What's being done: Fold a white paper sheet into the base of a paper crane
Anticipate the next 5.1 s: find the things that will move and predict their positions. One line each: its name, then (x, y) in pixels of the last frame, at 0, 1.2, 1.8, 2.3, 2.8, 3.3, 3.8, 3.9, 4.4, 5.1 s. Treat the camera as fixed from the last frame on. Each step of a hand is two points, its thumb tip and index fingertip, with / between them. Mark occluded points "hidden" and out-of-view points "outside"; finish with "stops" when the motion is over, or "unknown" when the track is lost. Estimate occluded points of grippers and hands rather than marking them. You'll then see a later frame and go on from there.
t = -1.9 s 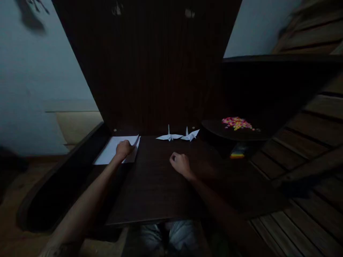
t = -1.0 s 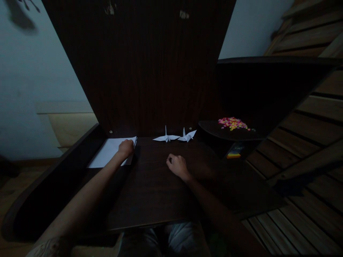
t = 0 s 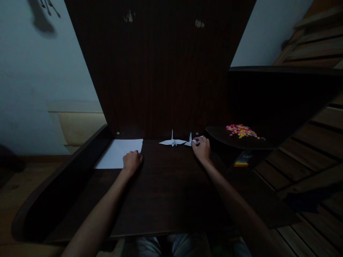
white paper crane: (193, 143) (191, 143) (175, 169) (173, 171) (172, 173) (171, 172) (171, 172) (171, 173) (172, 174) (181, 158)
left hand: (141, 155)/(137, 156) (143, 152)/(144, 152) (173, 165)/(170, 163) (171, 163)/(169, 166) (169, 162)/(168, 167) (166, 160)/(163, 163) (166, 158)/(166, 162) (167, 158)/(166, 162) (169, 163)/(166, 165) (161, 155)/(163, 152)
right hand: (193, 141)/(193, 140) (191, 140)/(191, 141) (170, 166)/(173, 168) (169, 169)/(171, 169) (168, 170)/(169, 171) (168, 171)/(167, 170) (166, 166)/(168, 168) (166, 165)/(169, 168) (167, 167)/(167, 167) (180, 151)/(179, 152)

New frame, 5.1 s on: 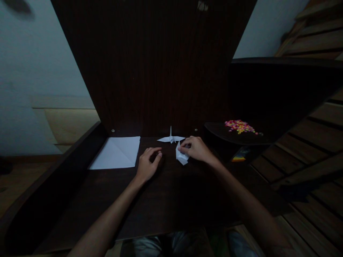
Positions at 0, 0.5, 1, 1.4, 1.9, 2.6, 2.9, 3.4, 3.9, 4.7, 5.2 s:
white paper crane: (182, 156) (193, 139) stops
white paper sheet: (117, 152) (117, 152) (117, 152) (117, 152) (116, 152) (115, 152) (114, 152) (114, 151) (113, 149) (128, 139) (147, 140)
left hand: (160, 153)/(162, 150) (143, 152)/(142, 149) (140, 153)/(138, 150) (139, 154)/(136, 151) (135, 153)/(134, 154) (134, 154)/(132, 156) (134, 153)/(133, 156) (132, 151)/(131, 153) (129, 150)/(129, 151) (128, 137)/(128, 140) (125, 139)/(124, 143)
right hand: (180, 148)/(179, 149) (194, 135)/(195, 134) (193, 134)/(193, 133) (193, 132)/(196, 132) (199, 138)/(202, 135) (198, 140)/(198, 140) (197, 140)/(201, 138) (166, 151)/(165, 153) (134, 147)/(136, 149) (133, 159)/(129, 158) (162, 145)/(152, 150)

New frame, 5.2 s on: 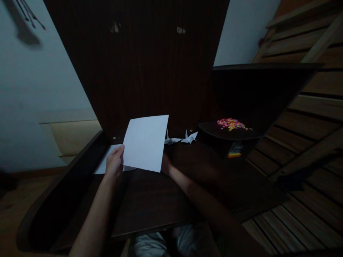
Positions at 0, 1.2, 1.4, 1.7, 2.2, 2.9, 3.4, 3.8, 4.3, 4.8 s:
white paper sheet: (145, 143) (165, 180) (165, 181) (162, 181) (163, 186) (163, 192) (173, 198) (173, 199) (174, 190) (175, 183)
left hand: (125, 144)/(124, 148) (161, 170)/(160, 174) (166, 172)/(166, 174) (166, 174)/(164, 173) (166, 167)/(164, 174) (165, 165)/(163, 171) (166, 173)/(167, 170) (169, 181)/(171, 173) (172, 178)/(171, 168) (173, 175)/(174, 165)
right hand: (160, 147)/(152, 153) (167, 160)/(167, 159) (168, 154)/(166, 160) (169, 152)/(168, 156) (166, 157)/(167, 159) (167, 156)/(167, 159) (166, 163)/(166, 161) (167, 165)/(167, 165) (171, 161)/(169, 164) (174, 163)/(170, 159)

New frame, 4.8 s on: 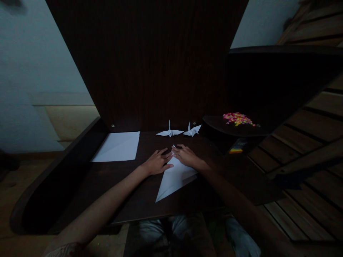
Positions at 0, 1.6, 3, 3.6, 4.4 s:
white paper sheet: (174, 176) (175, 169) (172, 165) (172, 166) (165, 164)
left hand: (173, 168)/(174, 157) (151, 174)/(153, 176) (169, 171)/(169, 156) (169, 175)/(170, 157) (161, 168)/(165, 166)
right hand: (174, 156)/(170, 151) (180, 156)/(183, 151) (189, 159)/(194, 158) (189, 162)/(183, 148) (170, 158)/(174, 160)

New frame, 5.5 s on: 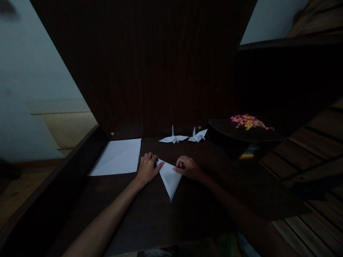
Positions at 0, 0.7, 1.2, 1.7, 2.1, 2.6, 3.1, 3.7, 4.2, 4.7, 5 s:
white paper sheet: (170, 178) (174, 181) (174, 180) (174, 167) (174, 171) (171, 170) (171, 172) (170, 173) (172, 175) (171, 175) (169, 168)
left hand: (162, 162)/(159, 159) (170, 177)/(168, 167) (170, 190)/(172, 169) (174, 175)/(168, 164) (169, 175)/(170, 174) (171, 195)/(169, 163) (165, 185)/(167, 161) (160, 165)/(164, 160) (160, 164)/(166, 162) (160, 164)/(166, 162) (156, 163)/(163, 157)
right hand: (175, 169)/(178, 168) (174, 171)/(177, 169) (175, 166)/(177, 166) (176, 171)/(173, 159) (180, 164)/(172, 159) (171, 166)/(165, 158) (169, 176)/(166, 159) (169, 180)/(166, 160) (170, 188)/(166, 160) (169, 191)/(166, 160) (173, 171)/(166, 159)

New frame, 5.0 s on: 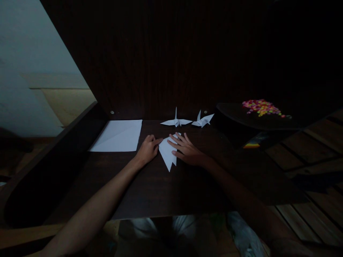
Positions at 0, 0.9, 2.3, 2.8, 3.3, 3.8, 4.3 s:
white paper sheet: (169, 151) (170, 151) (170, 150) (170, 151) (169, 153) (169, 154) (170, 159)
left hand: (156, 145)/(164, 140) (166, 165)/(168, 143) (172, 171)/(170, 147) (173, 172)/(172, 149) (159, 148)/(159, 140) (166, 155)/(160, 147) (171, 157)/(166, 138)
right hand: (172, 154)/(166, 141) (170, 166)/(166, 146) (176, 150)/(173, 139) (176, 150)/(173, 140) (176, 151)/(173, 141) (176, 150)/(173, 140) (178, 156)/(176, 150)

